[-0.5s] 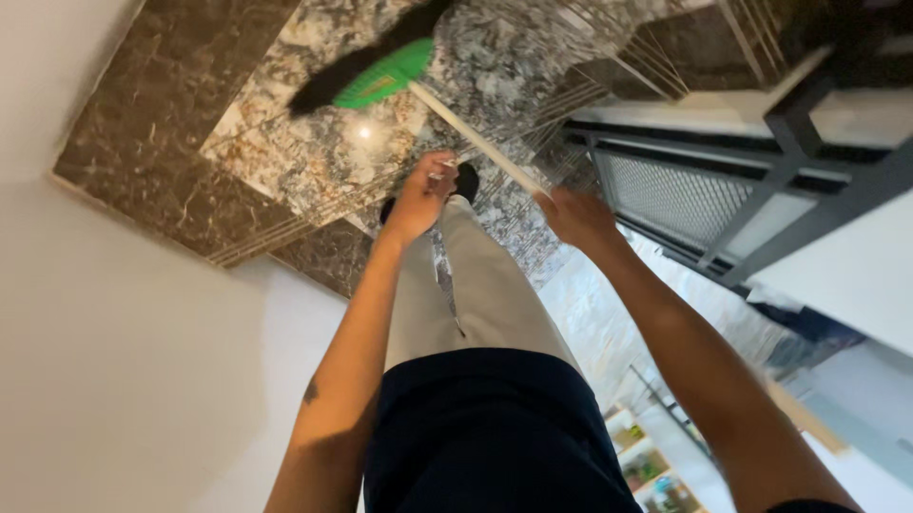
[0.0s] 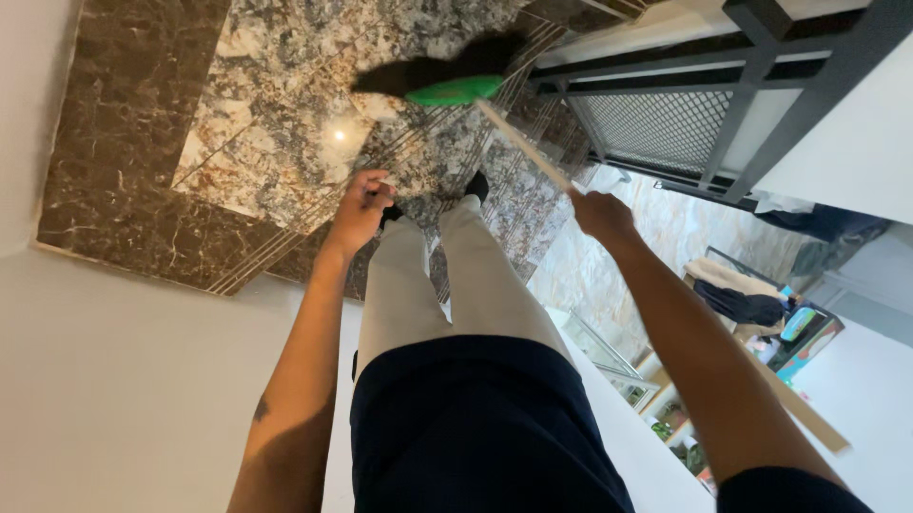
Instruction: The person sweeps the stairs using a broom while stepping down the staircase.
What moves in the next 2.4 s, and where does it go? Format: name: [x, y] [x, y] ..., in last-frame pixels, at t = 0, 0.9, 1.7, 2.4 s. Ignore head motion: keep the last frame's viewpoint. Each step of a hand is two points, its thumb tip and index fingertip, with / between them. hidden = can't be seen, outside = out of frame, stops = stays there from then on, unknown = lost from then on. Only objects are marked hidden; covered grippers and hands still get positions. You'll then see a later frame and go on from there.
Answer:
green broom with wooden handle: [511, 134] [515, 173] [465, 201] [448, 3]
left hand: [385, 193]/[385, 174] [408, 206]/[407, 191] [441, 220]/[448, 205] [447, 53]/[457, 20]
right hand: [578, 205]/[575, 196] [569, 234]/[580, 263] [530, 257]/[533, 263] [505, 119]/[500, 93]

